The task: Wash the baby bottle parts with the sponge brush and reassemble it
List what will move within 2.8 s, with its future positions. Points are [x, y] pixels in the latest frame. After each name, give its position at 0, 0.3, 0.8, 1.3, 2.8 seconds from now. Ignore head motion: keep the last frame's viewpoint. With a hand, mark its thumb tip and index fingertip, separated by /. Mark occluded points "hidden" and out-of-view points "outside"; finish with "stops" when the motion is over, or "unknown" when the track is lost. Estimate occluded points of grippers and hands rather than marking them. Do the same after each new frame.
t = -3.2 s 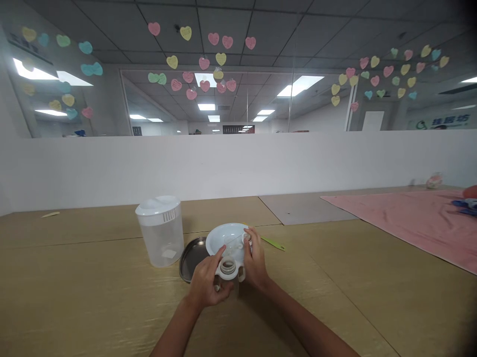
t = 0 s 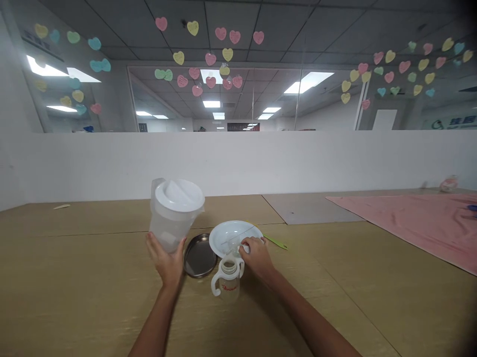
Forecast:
translucent plastic pitcher with white lid: [174, 213] [188, 215] [192, 216] stops
left hand: [184, 239]/[151, 232] [191, 241]/[162, 230] unknown
right hand: [243, 247]/[242, 247] [246, 248]/[243, 244] [260, 233]/[258, 230] unknown

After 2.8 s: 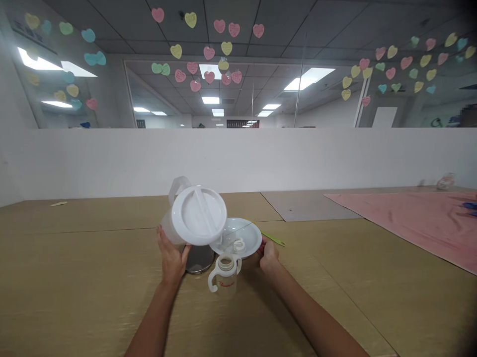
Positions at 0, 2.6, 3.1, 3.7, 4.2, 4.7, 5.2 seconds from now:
translucent plastic pitcher with white lid: [191, 215] hidden hidden [173, 215] stops
yellow sponge brush with green handle: [269, 238] [269, 238] [269, 238] [269, 238] [267, 230] [265, 224] [246, 225]
right hand: [260, 243]/[258, 236] [260, 243]/[258, 236] [259, 242]/[258, 236] [259, 241]/[258, 236] [271, 232]/[270, 227] [273, 238]/[270, 231] [267, 232]/[257, 225]

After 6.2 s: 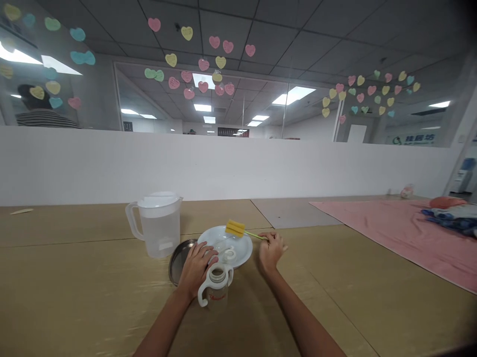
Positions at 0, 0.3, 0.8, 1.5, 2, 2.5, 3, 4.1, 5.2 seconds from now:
yellow sponge brush with green handle: [247, 233] [245, 234] [220, 235] [217, 244] [219, 244] [221, 241] [220, 240] [220, 243] [219, 245]
clear silicone bottle nipple: hidden hidden [201, 248] [194, 245] [194, 244] [195, 246] [194, 243] [204, 246] [184, 245]
left hand: [215, 258]/[218, 255] [215, 258]/[218, 263] [208, 251]/[203, 245] [201, 246]/[198, 242] [195, 243]/[199, 251] [196, 244]/[197, 250] [196, 243]/[198, 248] [205, 251]/[202, 249] [180, 244]/[180, 244]
right hand: [266, 242]/[259, 236] [264, 243]/[256, 237] [246, 245]/[237, 237] [241, 259]/[233, 249] [244, 256]/[236, 247] [244, 251]/[236, 242] [245, 252]/[235, 244] [244, 253]/[236, 246] [245, 255]/[237, 248]

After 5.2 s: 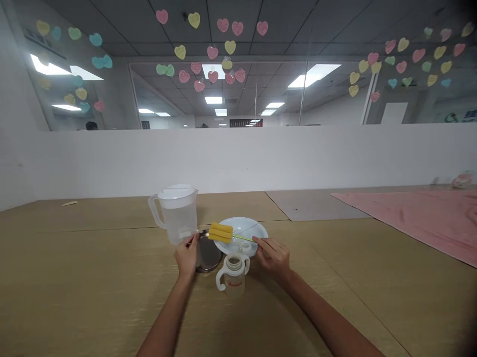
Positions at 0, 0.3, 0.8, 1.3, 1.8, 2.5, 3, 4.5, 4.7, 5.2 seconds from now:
yellow sponge brush with green handle: [234, 236] [234, 236] [245, 225] [257, 237] [255, 237] [250, 233] [252, 233] [233, 242] [234, 240] [244, 230]
clear silicone bottle nipple: [201, 235] [202, 239] [203, 246] hidden hidden hidden hidden hidden hidden hidden
clear plastic bottle cap: hidden hidden hidden hidden hidden [236, 231] [237, 231] [218, 244] [215, 242] [207, 242]
right hand: [260, 246]/[252, 240] [260, 246]/[252, 240] [268, 237]/[260, 230] [281, 234]/[272, 234] [275, 233]/[269, 235] [267, 232]/[266, 236] [267, 234]/[265, 238] [255, 239]/[253, 238] [255, 238]/[254, 238] [263, 232]/[261, 232]

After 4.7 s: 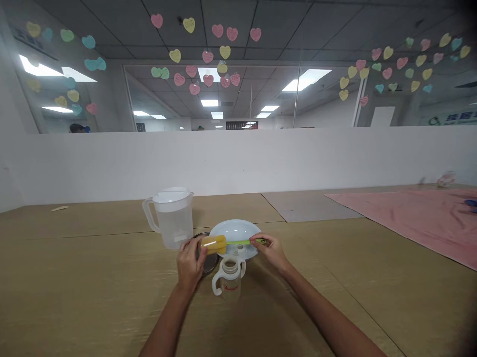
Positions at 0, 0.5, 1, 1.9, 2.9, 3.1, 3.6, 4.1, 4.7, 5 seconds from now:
yellow sponge brush with green handle: [230, 243] [240, 232] [247, 228] [249, 227] [249, 229] [249, 228] [251, 234] [250, 241] [244, 243] [243, 242]
clear plastic bottle cap: [212, 245] [203, 245] [199, 247] [202, 247] [202, 246] [201, 246] [201, 244] [207, 248] hidden hidden
left hand: [203, 246]/[204, 239] [206, 246]/[202, 232] [197, 245]/[199, 238] [205, 251]/[202, 235] [204, 251]/[203, 237] [203, 250]/[200, 235] [200, 248]/[199, 232] [203, 248]/[207, 237] [222, 257]/[225, 250] [222, 256]/[223, 254]
right hand: [252, 240]/[250, 240] [259, 234]/[257, 234] [266, 232]/[262, 232] [270, 232]/[266, 230] [269, 233]/[265, 232] [270, 233]/[265, 232] [273, 234]/[269, 232] [272, 239]/[266, 235] [268, 241]/[260, 240] [268, 240]/[261, 241]

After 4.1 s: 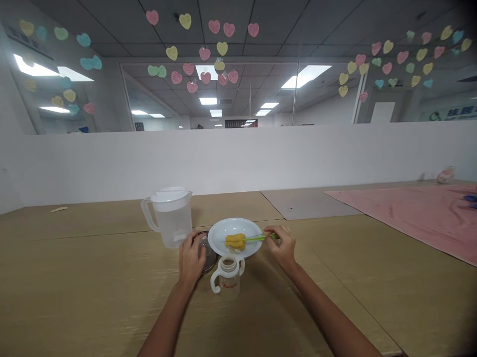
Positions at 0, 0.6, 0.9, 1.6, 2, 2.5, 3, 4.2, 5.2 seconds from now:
yellow sponge brush with green handle: [249, 239] [243, 241] [242, 240] [250, 239] [249, 240] [247, 236] [243, 235] [248, 229] [254, 236]
left hand: [202, 246]/[206, 235] [221, 255]/[224, 248] [220, 254]/[222, 252] [221, 254]/[222, 252] [222, 255]/[222, 250] [222, 255]/[222, 249] [220, 250]/[222, 248] [208, 252]/[204, 257] [197, 242]/[193, 252]

